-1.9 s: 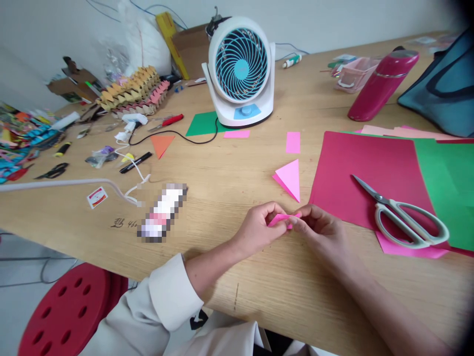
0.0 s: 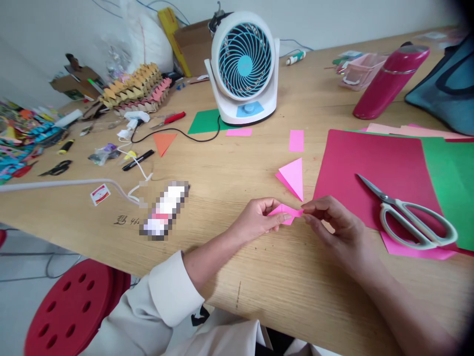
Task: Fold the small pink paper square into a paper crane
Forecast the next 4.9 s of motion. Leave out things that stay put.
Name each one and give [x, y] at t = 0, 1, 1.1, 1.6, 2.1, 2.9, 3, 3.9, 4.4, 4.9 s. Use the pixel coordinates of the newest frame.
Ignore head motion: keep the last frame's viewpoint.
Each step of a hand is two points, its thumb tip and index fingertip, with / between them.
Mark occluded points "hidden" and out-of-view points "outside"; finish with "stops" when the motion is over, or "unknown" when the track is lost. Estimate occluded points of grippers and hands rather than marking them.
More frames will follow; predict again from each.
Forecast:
left hand: [295, 217]/[287, 217] [293, 214]/[286, 225] [291, 216]/[286, 227] [289, 220]/[284, 229] [289, 222]/[286, 230] [293, 220]/[292, 224] [293, 220]/[293, 222] [294, 220]/[293, 224] [292, 219]/[293, 223] [290, 219]/[289, 224]
right hand: [307, 217]/[303, 212] [303, 223]/[295, 222] [302, 222]/[296, 224] [300, 222]/[297, 225] [299, 223]/[298, 227] [298, 218]/[297, 216] [297, 219]/[297, 217] stops

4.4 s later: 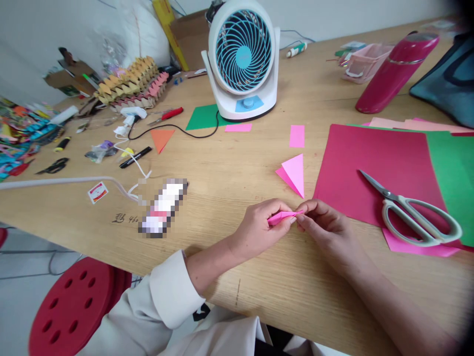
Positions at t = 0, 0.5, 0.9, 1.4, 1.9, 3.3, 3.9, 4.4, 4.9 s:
left hand: [293, 216]/[293, 221] [290, 217]/[289, 221] [291, 218]/[288, 223] [291, 219]/[287, 223] [291, 216]/[293, 215] [285, 214]/[287, 224] [296, 212]/[291, 218] [294, 210]/[281, 211] [296, 209]/[286, 211]
right hand: [297, 214]/[298, 217] [296, 214]/[296, 217] [294, 214]/[296, 218] [293, 214]/[295, 220] [300, 207]/[300, 222] [302, 220]/[300, 223] [293, 217]/[297, 217] [286, 220]/[289, 217] [285, 221]/[290, 222]

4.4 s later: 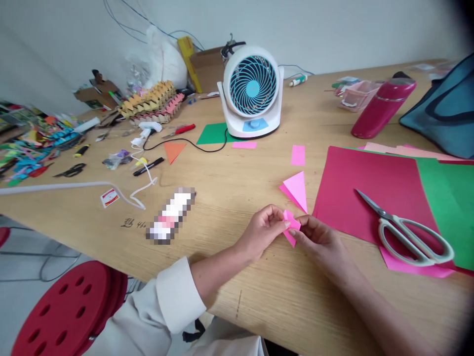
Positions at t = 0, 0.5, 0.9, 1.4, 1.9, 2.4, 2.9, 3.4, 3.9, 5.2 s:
small pink origami piece: [291, 226] [292, 228] [293, 227] [295, 227] [300, 228] [300, 229] [302, 229] [302, 233] [303, 233] [306, 230]
left hand: [295, 223]/[283, 224] [297, 222]/[288, 224] [296, 221]/[287, 226] [291, 227]/[291, 226] [288, 229]/[291, 233] [291, 231]/[295, 237] [291, 234]/[297, 236] [291, 235]/[297, 235] [293, 234]/[295, 236] [293, 227]/[293, 226]
right hand: [287, 233]/[291, 230] [286, 233]/[291, 235] [288, 232]/[293, 233] [292, 232]/[297, 235] [296, 228]/[297, 232] [297, 225]/[297, 234] [298, 226]/[299, 235] [294, 228]/[297, 234] stops

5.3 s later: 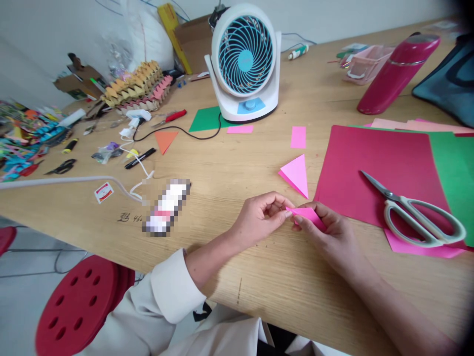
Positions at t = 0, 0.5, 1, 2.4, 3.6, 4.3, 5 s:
small pink origami piece: [306, 216] [306, 216] [306, 218] [296, 211] stops
right hand: [293, 216]/[295, 222] [292, 219]/[295, 220] [291, 218]/[295, 221] [294, 215]/[292, 206] [295, 215]/[294, 204] [296, 214]/[294, 205] [293, 219]/[290, 206]

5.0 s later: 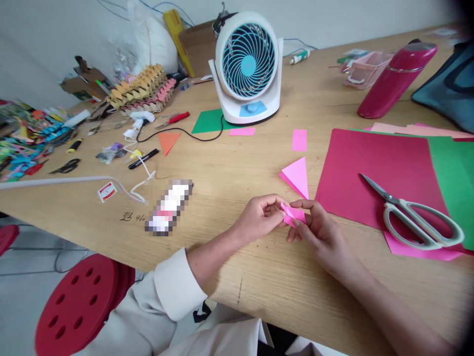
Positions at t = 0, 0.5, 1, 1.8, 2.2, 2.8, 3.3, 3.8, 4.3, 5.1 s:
left hand: [288, 216]/[290, 214] [285, 218]/[286, 219] [285, 221]/[287, 220] [289, 218]/[294, 219] [291, 213]/[291, 215] [296, 213]/[293, 216] [298, 211]/[288, 213] [299, 211]/[289, 217] [298, 214]/[290, 218] [291, 205]/[287, 214]
right hand: [294, 219]/[291, 208] [294, 221]/[293, 214] [295, 223]/[293, 217] [298, 219]/[298, 222] [293, 218]/[294, 212] [302, 213]/[290, 227] [288, 224]/[300, 226] [290, 217]/[297, 225] [288, 219]/[296, 222] [293, 216]/[294, 218]

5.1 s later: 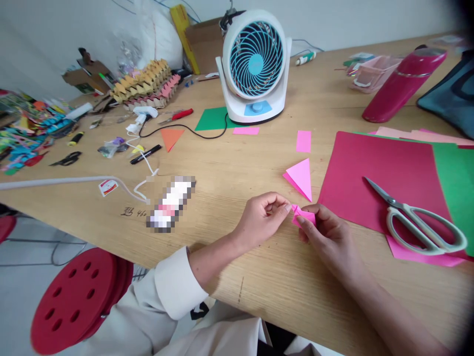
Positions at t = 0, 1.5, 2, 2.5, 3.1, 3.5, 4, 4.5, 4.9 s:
small pink origami piece: [302, 217] [302, 217] [301, 215] [292, 217] [289, 215] stops
left hand: [296, 206]/[291, 214] [302, 215]/[295, 214] [309, 220]/[298, 218] [302, 218]/[298, 218] [302, 219]/[302, 220] [301, 220]/[303, 218] [301, 219]/[302, 219] [300, 219]/[299, 223] [300, 219]/[300, 225]
right hand: [297, 216]/[297, 219] [297, 220]/[299, 219] [301, 216]/[298, 221] [309, 212]/[305, 214] [307, 218]/[304, 218] [307, 216]/[305, 216] [308, 217]/[305, 219] [304, 219]/[303, 219] [306, 218]/[306, 225]

